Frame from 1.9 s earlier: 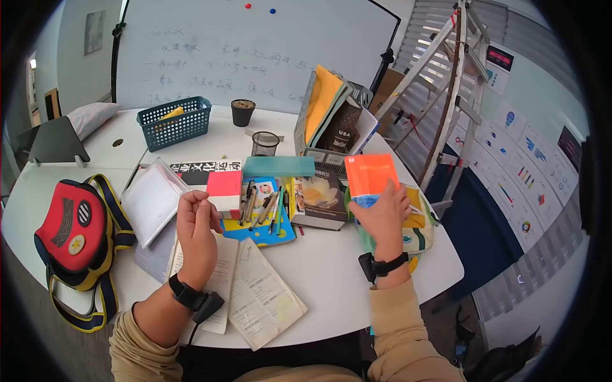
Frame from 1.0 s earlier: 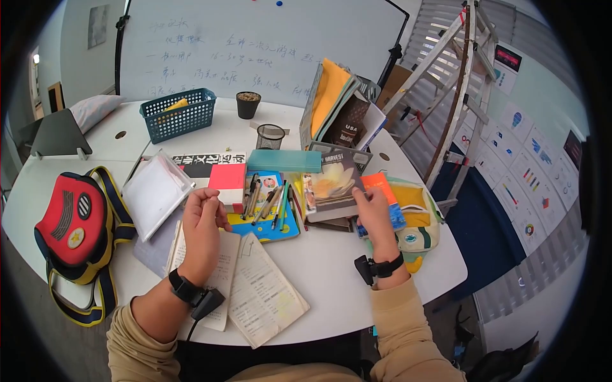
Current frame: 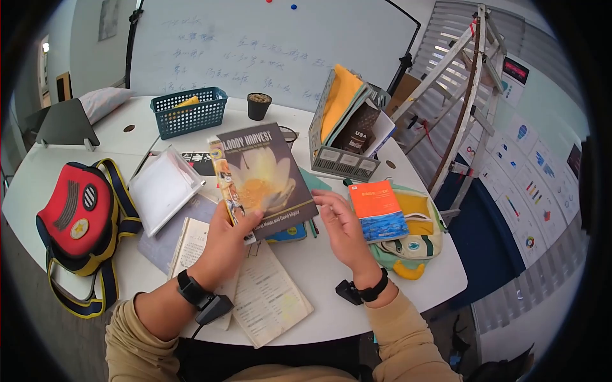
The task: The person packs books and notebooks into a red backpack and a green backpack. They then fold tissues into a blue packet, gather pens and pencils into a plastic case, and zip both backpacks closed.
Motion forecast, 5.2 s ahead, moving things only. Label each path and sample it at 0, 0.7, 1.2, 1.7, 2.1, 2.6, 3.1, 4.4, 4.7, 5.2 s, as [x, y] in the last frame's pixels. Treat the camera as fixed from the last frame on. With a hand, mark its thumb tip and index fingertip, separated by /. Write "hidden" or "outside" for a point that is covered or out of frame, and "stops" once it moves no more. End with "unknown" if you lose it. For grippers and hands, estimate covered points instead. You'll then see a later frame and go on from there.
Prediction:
orange and blue book: [378, 210] [378, 210] [378, 210] [378, 210] [378, 210] [378, 210] [378, 210] [378, 210] [385, 217] [292, 188]
dark Bloody Harvest book: [262, 179] [183, 161] [180, 154] [240, 154] [283, 189] [303, 233] [266, 191] [383, 165] stops
red and white Chinese book: [199, 164] [234, 182] [229, 165] [265, 105] [302, 104] [310, 177] [263, 115] [424, 115] [427, 111] [421, 114]
left hand: [258, 211]/[253, 195] [186, 180]/[187, 176] [183, 179]/[180, 174] [227, 198]/[221, 172] [259, 225]/[223, 165] [279, 260]/[261, 200] [253, 221]/[259, 204] [379, 213]/[376, 216] [383, 215]/[379, 215] [301, 209]/[298, 196]
right hand: [325, 205]/[317, 199] [243, 160]/[257, 161] [244, 134]/[249, 144] [310, 193]/[307, 182] [333, 214]/[320, 190] [302, 268]/[307, 218] [311, 255]/[325, 194] [412, 195]/[391, 179] stops

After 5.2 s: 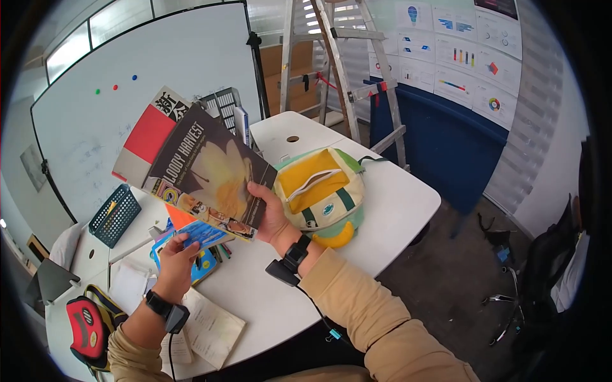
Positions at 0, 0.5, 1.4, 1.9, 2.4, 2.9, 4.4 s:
dark Bloody Harvest book: [210, 174] [211, 176] [207, 170] [349, 212] [346, 219] [327, 204] [327, 230]
red and white Chinese book: [153, 136] [148, 142] [135, 142] [277, 231] [326, 247] [319, 237] hidden
green and yellow backpack: [320, 194] [320, 194] [324, 201] [297, 168] [290, 209] [280, 211] [294, 210]
left hand: [195, 246]/[188, 236] [223, 243]/[201, 215] [282, 219]/[279, 206] [259, 182]/[262, 183] [271, 185]/[271, 181] [286, 198]/[284, 192] [303, 242]/[293, 209]
right hand: [251, 182]/[229, 178] [252, 182]/[229, 180] [256, 175]/[232, 172] [389, 189]/[360, 200] [384, 213]/[366, 216] [336, 192]/[324, 192] [334, 235]/[351, 234]

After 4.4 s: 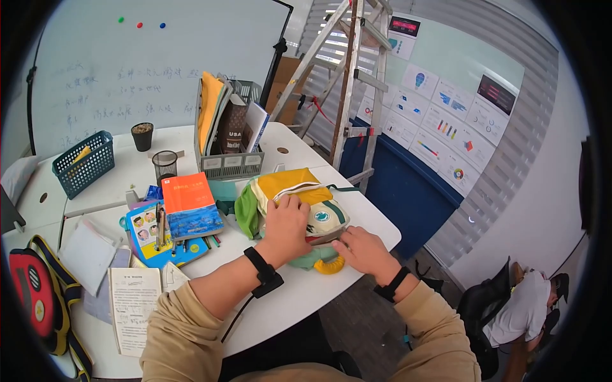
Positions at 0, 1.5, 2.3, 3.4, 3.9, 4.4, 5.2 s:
dark Bloody Harvest book: [327, 238] [316, 210] hidden hidden hidden hidden hidden
coverless book with printed front page: [135, 308] [135, 308] [135, 308] [135, 308] [144, 295] [156, 239] [167, 247]
coverless book with yellowed contents page: [175, 279] [175, 279] [175, 279] [175, 279] [202, 290] [206, 230] [212, 238]
left hand: [306, 244]/[306, 214] [305, 196]/[303, 188] [309, 240]/[310, 221] [125, 302]/[104, 294] [126, 293]/[114, 293] [134, 234]/[139, 230] [146, 248]/[150, 235]
right hand: [336, 243]/[345, 245] [324, 228]/[317, 223] [314, 254]/[317, 221] [207, 302]/[218, 287] [187, 278]/[182, 267] [209, 222]/[199, 216] [207, 228]/[195, 224]

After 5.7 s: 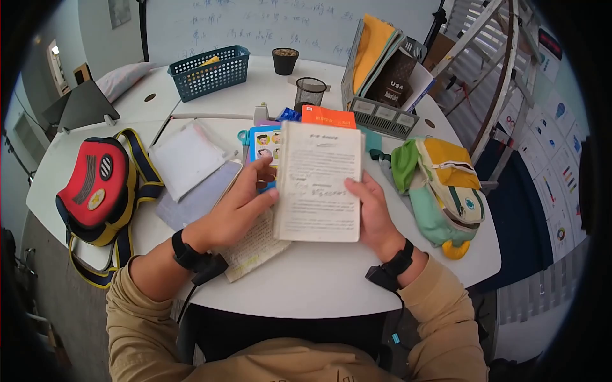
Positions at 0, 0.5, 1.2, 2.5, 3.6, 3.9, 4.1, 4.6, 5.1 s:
orange and blue book: [329, 118] [329, 118] [329, 118] [329, 118] [329, 118] [329, 118] [329, 118] [329, 118] [335, 142]
coverless book with printed front page: [318, 182] [344, 170] [342, 175] [319, 193] [311, 205] [307, 210] [307, 200] [306, 210] [311, 224]
coverless book with yellowed contents page: [361, 167] [307, 174] [309, 177] [324, 137] [310, 178] [305, 187] [305, 168] [307, 187] [312, 204]
coverless book with highlighted text: [254, 246] [246, 246] [247, 118] [310, 122] [312, 168] [308, 174] [306, 156] [312, 175] [317, 193]
left hand: [274, 197]/[276, 166] [250, 226]/[271, 223] [230, 146]/[227, 127] [278, 233]/[282, 190] [300, 224]/[296, 188] [296, 226]/[290, 178] [293, 219]/[279, 169] [300, 229]/[295, 188] [300, 238]/[301, 203]
right hand: [346, 181]/[335, 165] [369, 170]/[344, 158] [367, 172]/[338, 164] [345, 191]/[355, 158] [324, 228]/[322, 187] [320, 233]/[311, 192] [322, 230]/[325, 176] [357, 170]/[368, 156] [359, 155]/[355, 153]

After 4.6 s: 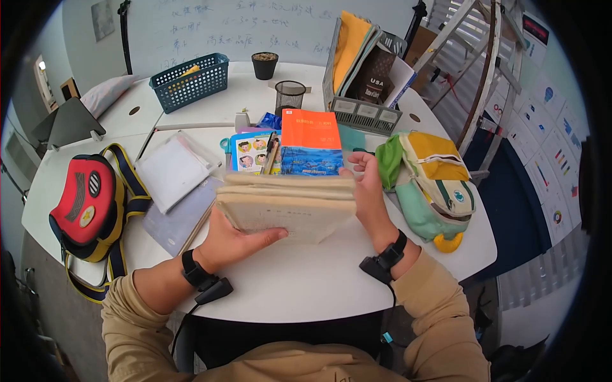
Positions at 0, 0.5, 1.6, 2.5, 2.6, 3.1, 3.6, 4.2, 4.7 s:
orange and blue book: [312, 141] [315, 144] [285, 152] [275, 161] [277, 161] [272, 159] [273, 160] [230, 170] [270, 189]
coverless book with printed front page: [287, 216] [293, 229] [299, 212] [299, 206] [300, 207] [301, 201] [304, 204] [311, 190] [354, 169]
coverless book with yellowed contents page: [287, 192] [293, 209] [297, 173] [296, 174] [298, 175] [303, 167] [304, 170] [308, 141] [344, 139]
coverless book with highlighted text: [290, 180] [297, 198] [296, 163] [296, 165] [298, 166] [302, 160] [303, 161] [307, 134] [319, 129]
left hand: [283, 234]/[275, 195] [283, 243]/[282, 209] [283, 230]/[263, 177] [285, 228]/[268, 175] [289, 231]/[282, 190] [288, 230]/[282, 200] [271, 225]/[273, 182] [221, 174]/[228, 155] [244, 184]/[245, 166]
right hand: [340, 171]/[350, 156] [341, 155]/[338, 153] [320, 246]/[308, 191] [298, 234]/[293, 195] [298, 235]/[292, 198] [298, 229]/[298, 190] [299, 226]/[300, 189] [310, 207]/[310, 183] [330, 187]/[319, 179]

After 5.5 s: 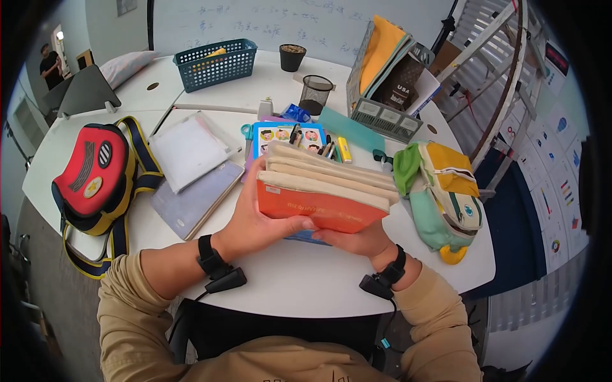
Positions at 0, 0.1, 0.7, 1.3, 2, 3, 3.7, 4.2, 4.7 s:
orange and blue book: [320, 208] [321, 210] [320, 205] [320, 202] [323, 199] [369, 159] [352, 170] [336, 196] [322, 200]
coverless book with printed front page: [325, 189] [326, 191] [326, 176] [332, 161] [335, 156] hidden hidden [303, 178] [336, 148]
coverless book with yellowed contents page: [329, 172] [329, 173] [328, 164] [334, 151] [337, 145] hidden hidden [296, 177] [336, 139]
coverless book with highlighted text: [330, 159] [330, 161] [328, 153] [334, 142] [337, 136] hidden hidden [289, 176] [322, 133]
clear plastic pouch with white paper: [192, 150] [192, 150] [192, 150] [192, 150] [181, 91] [184, 138] [164, 129] stops
purple spiral notebook: [197, 200] [197, 200] [197, 200] [197, 200] [197, 200] [197, 200] [189, 193] [213, 129] [270, 152]
left hand: [310, 225]/[286, 160] [312, 229]/[291, 162] [311, 224]/[307, 184] [251, 160]/[249, 132] [172, 115]/[167, 110] [188, 176]/[168, 168] [187, 197]/[174, 180] [218, 138]/[222, 123] [269, 185]/[282, 166]
right hand: [314, 237]/[318, 198] [312, 238]/[315, 200] [313, 235]/[315, 194] [318, 224]/[323, 188] [321, 222]/[325, 187] [372, 174]/[373, 161] [360, 184]/[358, 166] [347, 212]/[338, 184] [326, 222]/[328, 194]

